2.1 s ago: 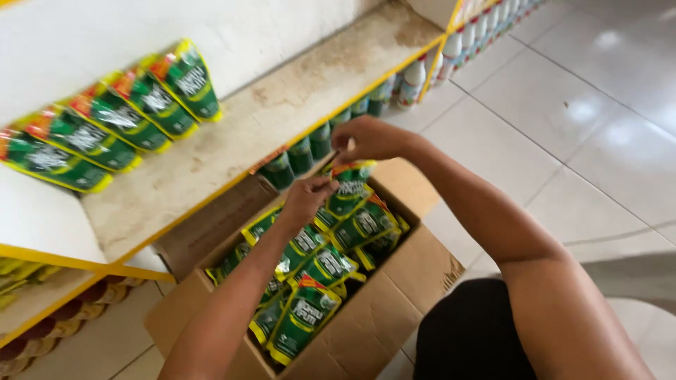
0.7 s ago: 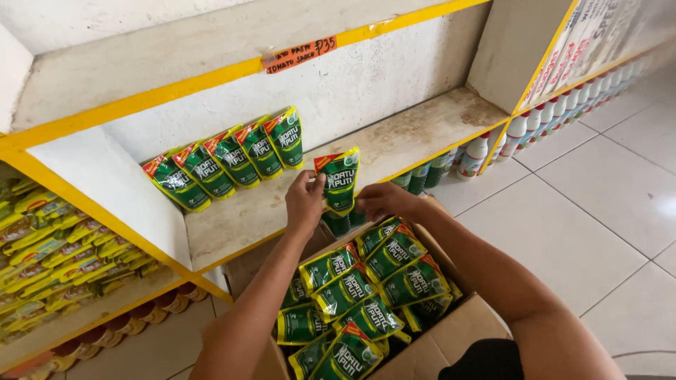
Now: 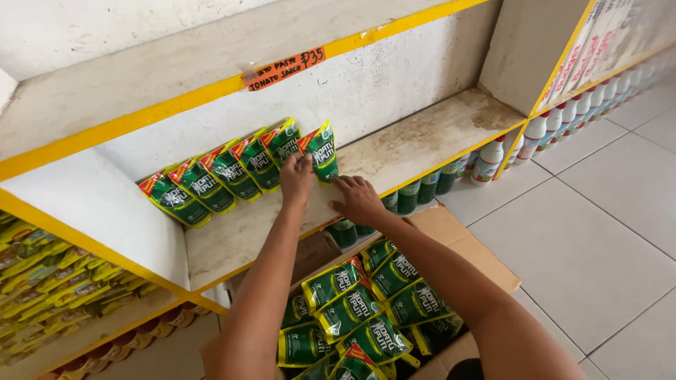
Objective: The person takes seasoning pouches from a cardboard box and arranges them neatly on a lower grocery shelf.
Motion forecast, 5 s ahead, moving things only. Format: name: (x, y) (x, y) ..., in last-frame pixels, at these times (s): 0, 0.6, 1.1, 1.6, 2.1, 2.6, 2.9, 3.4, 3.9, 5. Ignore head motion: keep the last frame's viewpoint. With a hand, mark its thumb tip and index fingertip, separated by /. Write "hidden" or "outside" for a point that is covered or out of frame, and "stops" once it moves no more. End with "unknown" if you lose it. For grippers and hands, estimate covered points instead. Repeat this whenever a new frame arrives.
green Datu Puti pouch: (321, 151) (309, 142) (301, 144) (295, 150) stops
green Datu Puti pouch: (350, 311) (350, 311) (350, 311) (350, 311) (350, 311) (350, 311) (350, 311) (326, 310) (318, 284) (350, 280)
left hand: (309, 154)/(308, 156) (304, 160)/(300, 158) (294, 158)/(290, 160) (290, 171)/(288, 172) (299, 236)/(298, 235) (306, 290)/(303, 287) (313, 299)/(311, 297) (314, 298)/(311, 285) (304, 274)/(304, 269) (308, 288)/(306, 276)
right hand: (331, 205)/(333, 179) (317, 194)/(323, 168) (313, 193)/(316, 170) (313, 194)/(317, 176) (323, 204)/(321, 196) (326, 243)/(323, 240) (342, 287)/(344, 286) (339, 281)/(326, 280) (305, 264)/(294, 251) (386, 284)/(363, 259)

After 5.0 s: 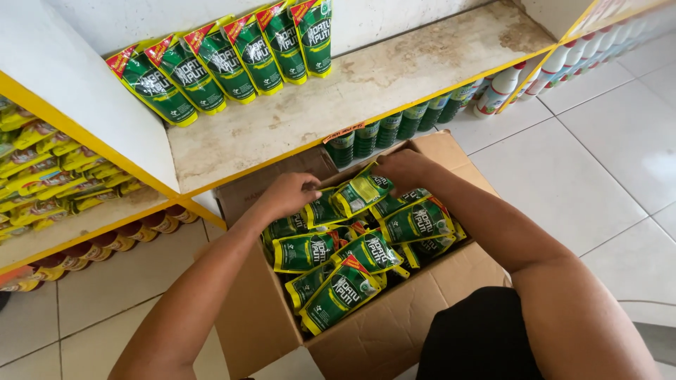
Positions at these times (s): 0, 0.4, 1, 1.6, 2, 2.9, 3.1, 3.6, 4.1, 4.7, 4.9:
green Datu Puti pouch: (360, 193) (347, 176) (301, 152) (181, 111) (152, 114) (144, 117) (145, 114) (154, 109) stops
green Datu Puti pouch: (324, 210) (324, 210) (324, 210) (324, 210) (324, 210) (324, 210) (324, 210) (324, 210) (328, 206) (332, 177) (333, 167)
left hand: (319, 196)/(317, 185) (347, 192)/(342, 170) (293, 138)/(293, 145) (174, 117)/(185, 131) (185, 142)/(170, 133) (197, 149)/(162, 139) (204, 150)/(167, 139) (286, 152)/(275, 139) (311, 173)/(310, 175) (320, 184)/(318, 178) (318, 173)/(315, 164)
right hand: (396, 199)/(375, 174) (361, 170)/(362, 166) (279, 114)/(272, 103) (218, 153)/(212, 130) (206, 167)/(195, 143) (206, 170)/(195, 150) (214, 164)/(205, 149) (304, 173)/(299, 162) (349, 190)/(356, 184) (323, 160)/(328, 156) (324, 147)/(330, 142)

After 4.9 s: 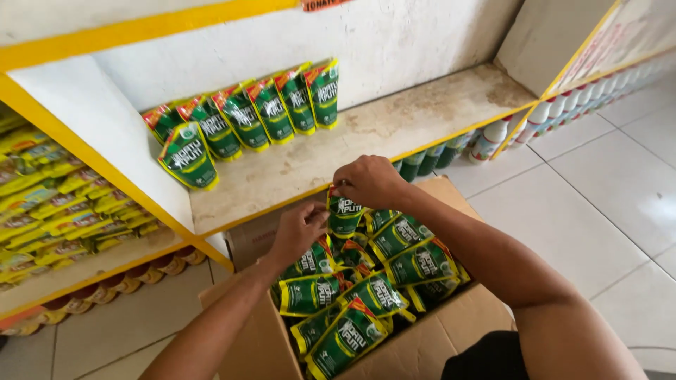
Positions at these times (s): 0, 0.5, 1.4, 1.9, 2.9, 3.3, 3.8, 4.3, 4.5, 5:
green Datu Puti pouch: (344, 211) (343, 196) (278, 158) (229, 144) (211, 147) (215, 150) (213, 147) (220, 148) stops
green Datu Puti pouch: (308, 261) (308, 261) (308, 261) (308, 261) (308, 261) (308, 261) (308, 261) (308, 261) (308, 261) (331, 265)
left hand: (329, 216)/(326, 209) (317, 199)/(316, 198) (268, 172)/(266, 173) (229, 160)/(227, 161) (219, 188)/(197, 167) (234, 193)/(211, 175) (236, 196)/(236, 169) (249, 204)/(248, 190) (275, 211)/(274, 202) (334, 238)/(333, 232)
right hand: (335, 193)/(341, 188) (360, 167)/(358, 158) (301, 177)/(301, 161) (254, 181)/(257, 159) (243, 194)/(236, 158) (259, 194)/(245, 172) (258, 200)/(246, 175) (266, 204)/(256, 196) (294, 222)/(275, 204) (347, 256)/(353, 254)

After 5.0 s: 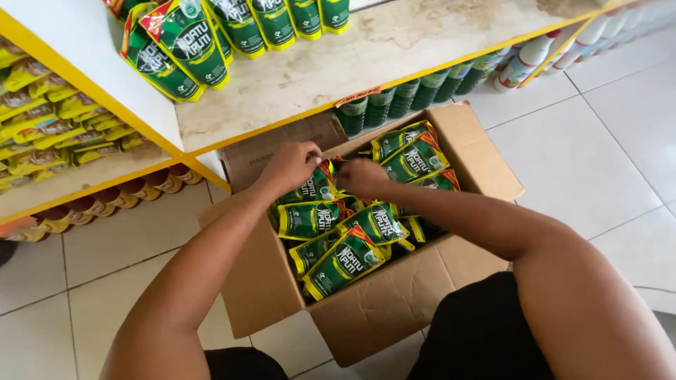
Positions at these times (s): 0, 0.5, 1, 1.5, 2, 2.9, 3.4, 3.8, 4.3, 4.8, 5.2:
green Datu Puti pouch: (311, 186) (296, 178) (339, 142) (356, 91) (303, 52) (251, 37) (236, 33) (237, 27) stops
green Datu Puti pouch: (309, 220) (309, 220) (309, 220) (309, 220) (309, 220) (309, 220) (309, 220) (309, 220) (309, 220) (309, 220) (318, 205)
left hand: (321, 161)/(320, 155) (278, 160)/(286, 149) (315, 155)/(313, 146) (321, 101)/(322, 95) (284, 61)/(282, 63) (223, 39)/(218, 39) (211, 37)/(205, 37) (212, 38)/(204, 38) (274, 71)/(263, 72) (312, 218)/(305, 215) (313, 197)/(312, 193)
right hand: (334, 182)/(341, 180) (313, 178)/(317, 174) (337, 114)/(341, 111) (371, 41)/(373, 46) (326, 16)/(326, 13) (273, 84)/(276, 77) (267, 89)/(263, 72) (274, 93)/(266, 72) (294, 98)/(292, 94) (374, 202)/(369, 206) (382, 205)/(379, 204)

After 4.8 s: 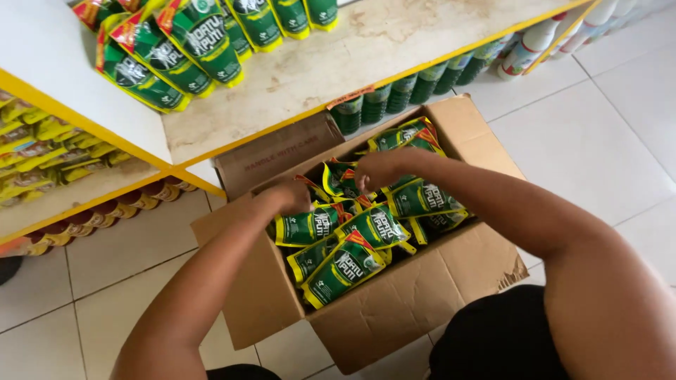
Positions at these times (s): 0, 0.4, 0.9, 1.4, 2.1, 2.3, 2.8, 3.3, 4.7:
green Datu Puti pouch: (307, 226) (314, 199) (318, 140) (325, 118) (319, 111) (305, 87) (274, 25) (266, 3) outside
left hand: (309, 210)/(302, 207) (305, 191)/(305, 186) (296, 140)/(295, 136) (303, 108)/(299, 99) (302, 83)/(292, 93) (283, 57)/(273, 68) (244, 2)/(247, 27) (242, 13)/(239, 13) (243, 42)/(250, 63)
right hand: (371, 192)/(367, 196) (379, 195)/(377, 194) (340, 115)/(336, 117) (332, 86)/(331, 87) (351, 82)/(353, 86) (338, 119)/(330, 104) (306, 93)/(309, 69) (293, 77)/(288, 58) (286, 73)/(280, 50)

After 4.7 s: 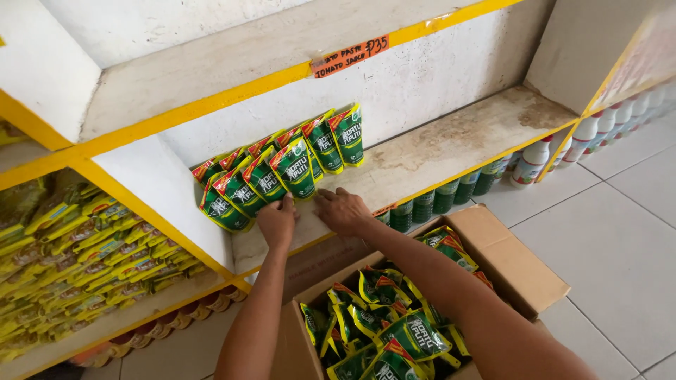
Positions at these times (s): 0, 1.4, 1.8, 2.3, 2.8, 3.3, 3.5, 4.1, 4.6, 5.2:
green Datu Puti pouch: (295, 169) (302, 192) stops
green Datu Puti pouch: (416, 334) (416, 334) (413, 344) (412, 294) (410, 240) (371, 196) (366, 197) (355, 180) (343, 174) (328, 167)
left hand: (289, 194)/(293, 207) (375, 326)/(371, 323) (377, 329)/(375, 324) (407, 296)/(404, 285) (388, 246)/(382, 245) (357, 212)/(354, 216) (352, 209)/(349, 213) (343, 193)/(338, 192) (336, 192)/(329, 188) (327, 197)/(322, 188)
right hand: (320, 214)/(316, 197) (421, 330)/(411, 319) (425, 328)/(418, 316) (411, 278)/(411, 275) (440, 246)/(427, 212) (392, 200)/(390, 185) (383, 199)/(384, 197) (373, 214)/(372, 208) (363, 215)/(361, 203) (350, 214)/(347, 190)

